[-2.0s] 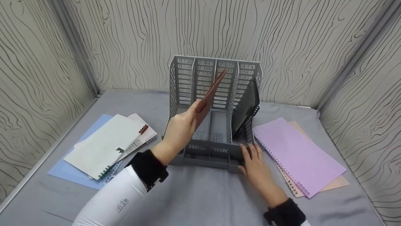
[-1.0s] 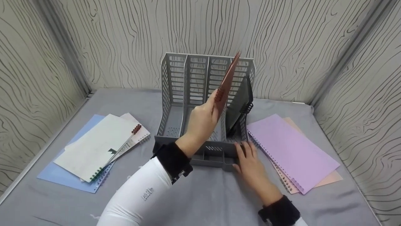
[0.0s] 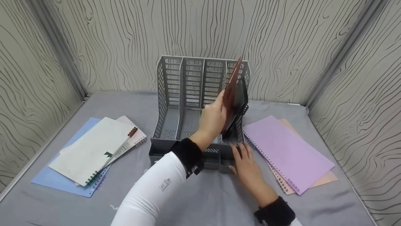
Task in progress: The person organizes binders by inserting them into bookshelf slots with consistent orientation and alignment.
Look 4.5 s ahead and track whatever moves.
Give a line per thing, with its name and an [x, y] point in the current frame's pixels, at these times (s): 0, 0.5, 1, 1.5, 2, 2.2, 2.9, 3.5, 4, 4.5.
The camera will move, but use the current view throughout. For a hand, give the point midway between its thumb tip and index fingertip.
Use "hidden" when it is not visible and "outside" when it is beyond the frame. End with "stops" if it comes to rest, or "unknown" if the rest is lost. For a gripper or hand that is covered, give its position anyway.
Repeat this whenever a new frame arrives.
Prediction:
brown binder: [231, 94] [237, 96] [236, 99] [235, 103] [234, 104] stops
left hand: [229, 103] [236, 106] [234, 110] [233, 115] [232, 117] [233, 120] [235, 125] [232, 122] [222, 121] [200, 129]

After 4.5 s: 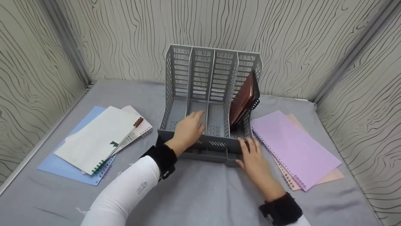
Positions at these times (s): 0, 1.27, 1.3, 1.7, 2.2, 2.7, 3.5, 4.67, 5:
pale green binder with red and green rings: [98, 139] [98, 137] [98, 137] [97, 138] [98, 139] [97, 139] [94, 136] [106, 108] [106, 106]
left hand: [208, 123] [125, 145] [125, 145] [123, 149] [121, 156] [118, 157] [108, 145] [104, 122] [104, 119]

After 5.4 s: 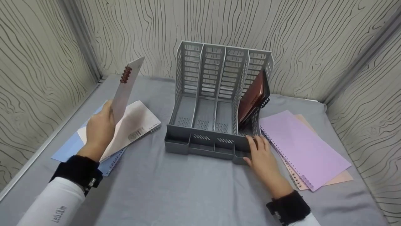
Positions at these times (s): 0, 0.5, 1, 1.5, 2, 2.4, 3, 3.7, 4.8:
pale green binder with red and green rings: [122, 97] [126, 93] [133, 89] [147, 87] [156, 86] [166, 85] [188, 84] [220, 83] [231, 91]
left hand: [119, 111] [122, 108] [127, 107] [139, 107] [147, 108] [156, 107] [176, 108] [210, 106] [228, 108]

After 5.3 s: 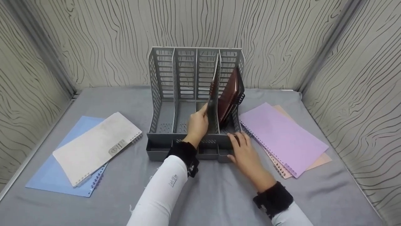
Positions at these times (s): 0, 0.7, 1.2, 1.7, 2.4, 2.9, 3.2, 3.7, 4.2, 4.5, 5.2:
white binder with barcode label: [97, 148] [97, 148] [97, 148] [97, 148] [97, 148] [97, 148] [97, 148] [91, 149] [91, 149] [90, 149] [87, 150]
left hand: [212, 113] [217, 115] [218, 118] [198, 124] [148, 131] [128, 138] [125, 146] [119, 153] [117, 154] [117, 158] [111, 156]

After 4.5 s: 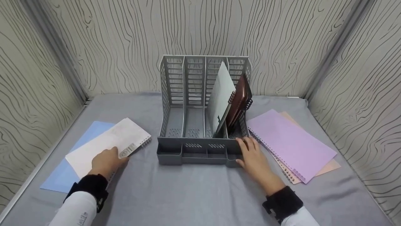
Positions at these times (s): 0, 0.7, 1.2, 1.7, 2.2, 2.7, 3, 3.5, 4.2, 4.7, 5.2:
white binder with barcode label: [107, 149] [104, 150] [102, 150] [101, 147] [101, 147] [102, 146] [101, 147] [101, 146] [100, 143] [103, 141] [105, 138]
left hand: [127, 162] [122, 160] [118, 157] [116, 153] [114, 151] [112, 150] [111, 150] [110, 149] [109, 147] [110, 145] [112, 143]

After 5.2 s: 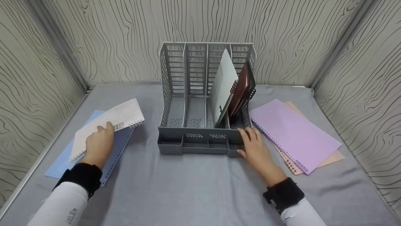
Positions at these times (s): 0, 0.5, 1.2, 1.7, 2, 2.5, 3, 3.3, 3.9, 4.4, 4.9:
white binder with barcode label: [106, 127] [111, 124] [115, 119] [119, 115] [121, 114] [123, 112] [127, 103] [134, 102] [158, 96] [180, 91] [196, 86]
left hand: [113, 132] [117, 131] [122, 127] [126, 125] [127, 123] [129, 122] [129, 117] [134, 116] [152, 112] [167, 107] [183, 105]

